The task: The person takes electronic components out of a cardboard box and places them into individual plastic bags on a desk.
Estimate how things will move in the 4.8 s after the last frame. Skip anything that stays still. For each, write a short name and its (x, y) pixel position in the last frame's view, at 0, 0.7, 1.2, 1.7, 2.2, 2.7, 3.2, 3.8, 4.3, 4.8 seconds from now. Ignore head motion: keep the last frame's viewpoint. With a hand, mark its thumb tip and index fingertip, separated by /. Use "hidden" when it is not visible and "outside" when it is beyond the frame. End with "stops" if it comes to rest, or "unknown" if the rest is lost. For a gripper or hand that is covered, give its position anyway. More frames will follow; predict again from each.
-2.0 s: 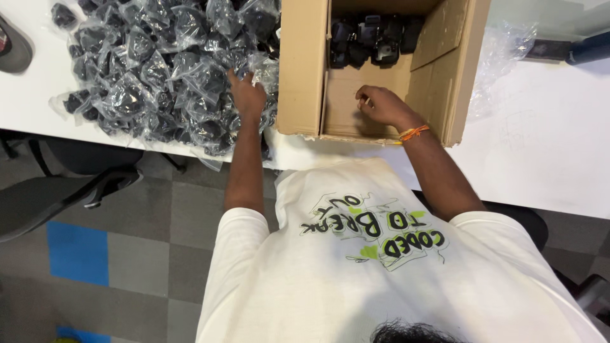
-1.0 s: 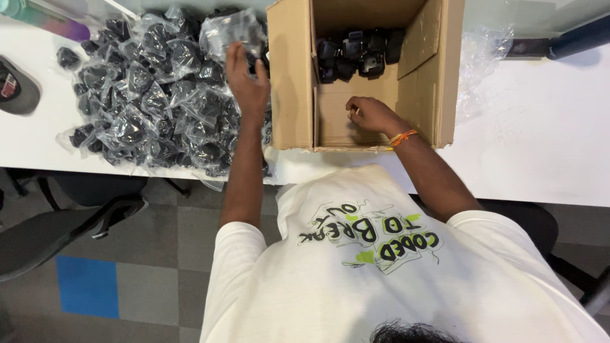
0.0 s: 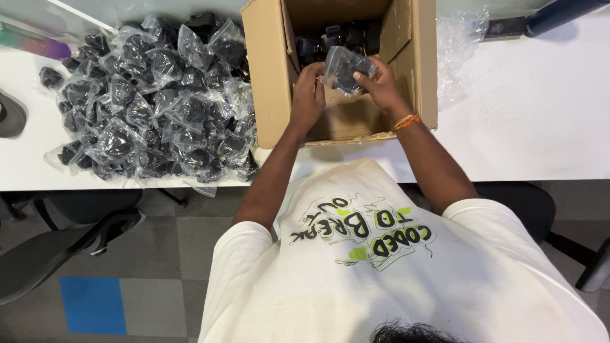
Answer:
black strap mount: (351, 71) (350, 75) (349, 77) (351, 74) (349, 76) (347, 77) (347, 76) (342, 76) (340, 81) (338, 82)
clear plastic bag: (347, 70) (349, 72) (348, 77) (351, 73) (348, 76) (346, 78) (345, 77) (342, 78) stops
left hand: (320, 79)/(322, 65) (337, 85)/(333, 71) (332, 82)/(327, 68) (333, 85)/(328, 69) (332, 84)/(328, 68) (330, 81)/(328, 69) (326, 79)/(322, 78) (343, 90)/(333, 67) stops
right hand: (355, 74)/(358, 63) (356, 71)/(358, 62) (353, 76)/(357, 65) (354, 73)/(360, 63) (352, 79)/(358, 65) (351, 81)/(357, 67) (355, 77)/(360, 62) (353, 84)/(357, 64) (350, 86)/(362, 84) (351, 84)/(347, 68)

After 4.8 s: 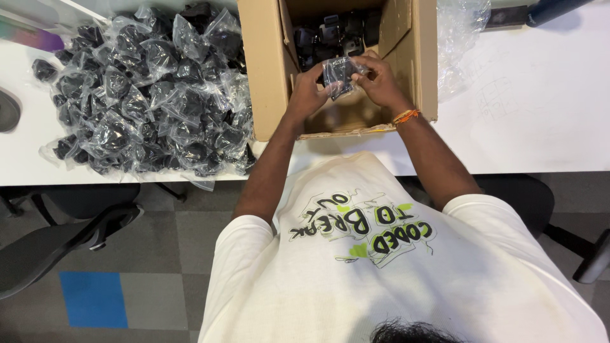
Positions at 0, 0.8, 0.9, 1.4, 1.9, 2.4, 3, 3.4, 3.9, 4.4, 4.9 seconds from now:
black strap mount: (338, 74) (336, 84) (337, 84) (338, 87) (339, 85) (346, 84) (336, 81) (326, 60) (334, 75) (350, 58) (363, 22)
clear plastic bag: (341, 75) (340, 87) (342, 86) (344, 91) (345, 88) (348, 85) (346, 81) (356, 71) (344, 111) (354, 87) (350, 47)
left hand: (341, 84)/(335, 61) (342, 89)/(335, 72) (341, 88)/(335, 70) (334, 84)/(335, 70) (332, 78)/(333, 66) (337, 80)/(334, 68) (340, 88)/(329, 71) (328, 70)/(313, 61) (332, 80)/(322, 61) (325, 93)/(318, 67) (318, 94)/(317, 82)
right hand: (351, 77)/(347, 60) (351, 79)/(350, 77) (353, 71)/(352, 74) (349, 79)/(353, 78) (354, 75)/(356, 74) (358, 67)/(361, 66) (360, 65)/(363, 66) (375, 59)/(378, 56) (344, 95)/(345, 80) (351, 59)/(350, 63) (358, 17)/(356, 30)

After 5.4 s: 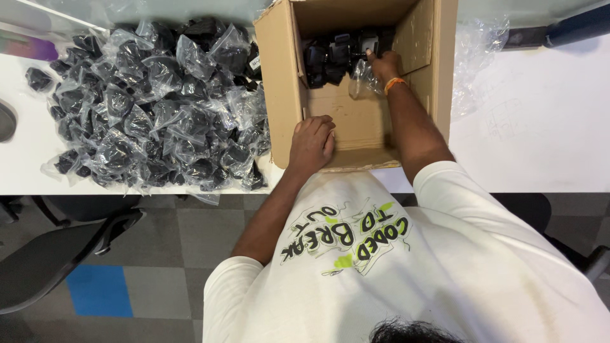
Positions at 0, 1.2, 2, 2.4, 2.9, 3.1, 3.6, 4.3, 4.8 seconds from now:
black strap mount: (369, 45) (374, 63) stops
clear plastic bag: (364, 80) (479, 60) hidden hidden hidden hidden hidden hidden hidden
black strap mount: hidden hidden (267, 145) (270, 146) (267, 123) (314, 122) (372, 130) (365, 122) (339, 142)
clear plastic bag: hidden hidden (265, 143) (264, 144) (259, 121) (306, 119) (364, 123) (357, 126) (339, 132)
left hand: (332, 134)/(333, 126) (291, 138)/(285, 130) (267, 169)/(241, 151) (243, 154)/(240, 149) (242, 133)/(259, 136) (282, 132)/(300, 137) (348, 133)/(350, 123) (347, 132)/(346, 125) (346, 131)/(337, 128)
right hand: (364, 51)/(374, 57) (498, 59)/(502, 48) (357, 147)/(357, 142) (358, 148)/(357, 142) (358, 150)/(358, 144) (356, 145)/(360, 136) (370, 128)/(372, 105) (365, 128)/(373, 100) (354, 131)/(358, 118)

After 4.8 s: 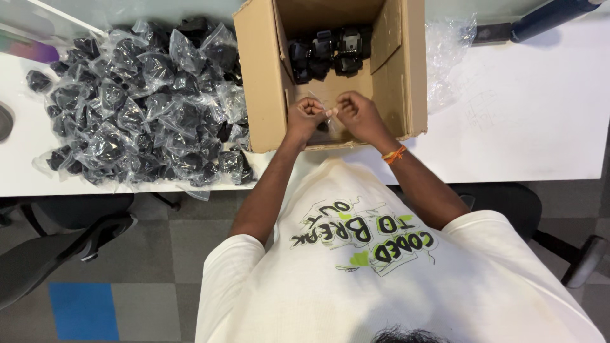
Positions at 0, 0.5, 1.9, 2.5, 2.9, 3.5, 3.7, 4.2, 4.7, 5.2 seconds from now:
black strap mount: (324, 124) (324, 128) (329, 105) (327, 113) (331, 103) (329, 114) (328, 111) (332, 102) (362, 72) (344, 49)
clear plastic bag: (324, 114) (322, 110) (330, 102) (335, 109) (338, 98) (334, 110) (332, 109) (319, 99) (327, 102) (332, 130)
left hand: (330, 113)/(322, 110) (332, 115)/(325, 113) (330, 109)/(326, 107) (331, 111)/(328, 107) (317, 98)/(319, 93) (323, 107)/(319, 104) (315, 102)/(311, 104) (294, 96)/(297, 99) (300, 103)/(300, 106) (328, 132)/(321, 133)
right hand: (337, 110)/(340, 98) (330, 128)/(331, 122) (333, 113)/(330, 108) (336, 113)/(336, 100) (342, 103)/(341, 82) (333, 117)/(329, 103) (332, 114)/(333, 106) (343, 110)/(338, 94) (376, 73)/(363, 68) (346, 49)/(347, 46)

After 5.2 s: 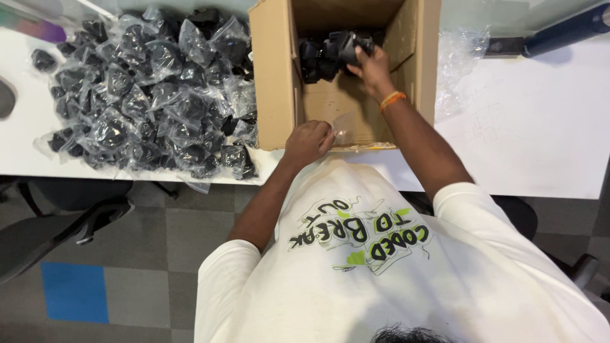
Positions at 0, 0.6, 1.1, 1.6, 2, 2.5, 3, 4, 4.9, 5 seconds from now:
black strap mount: (356, 49) (328, 36) stops
clear plastic bag: (338, 130) (343, 130) (427, 77) (455, 63) hidden hidden hidden hidden hidden hidden
black strap mount: hidden hidden hidden hidden hidden hidden (211, 112) (313, 103) (331, 108) (330, 109)
clear plastic bag: hidden hidden hidden hidden hidden hidden (209, 114) (306, 105) (325, 105) (325, 106)
left hand: (335, 131)/(327, 131) (328, 121)/(323, 116) (329, 123)/(324, 114) (325, 123)/(321, 117) (328, 123)/(327, 118) (225, 125)/(220, 119) (200, 117)/(191, 117) (298, 105)/(301, 108) (329, 116)/(331, 120) (332, 119)/(333, 125)
right hand: (357, 49)/(358, 46) (338, 105)/(330, 98) (438, 82)/(449, 84) (447, 82)/(470, 64) (447, 71)/(460, 61) (352, 123)/(350, 118) (358, 121)/(357, 117) (354, 135)/(353, 128) (334, 122)/(341, 107) (334, 125)/(343, 108)

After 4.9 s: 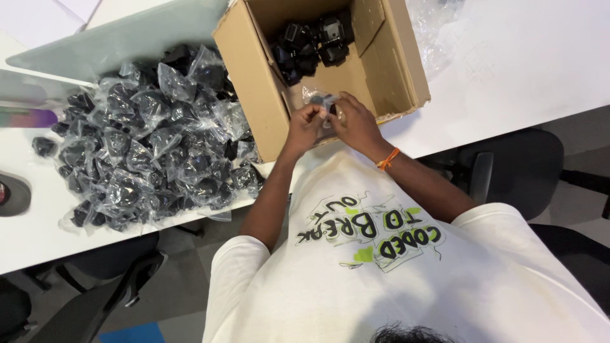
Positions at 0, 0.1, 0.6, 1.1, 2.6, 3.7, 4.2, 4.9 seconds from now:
black strap mount: (323, 105) (323, 106) (319, 107) (324, 105) (340, 43) (325, 35) stops
clear plastic bag: (318, 102) (319, 103) (321, 107) (325, 103) (322, 125) (423, 31) (435, 13) hidden
left hand: (325, 111)/(329, 115) (329, 114)/(332, 119) (331, 116)/(333, 119) (308, 99)/(298, 87) (309, 122)/(311, 119) (315, 101)/(306, 90) (316, 102)/(312, 94) (260, 134)/(255, 130)
right hand: (331, 117)/(334, 100) (332, 120)/(336, 100) (329, 119)/(330, 107) (336, 111)/(333, 96) (345, 53)/(347, 47) (441, 33)/(461, 22) (446, 3)/outside (334, 132)/(330, 123)

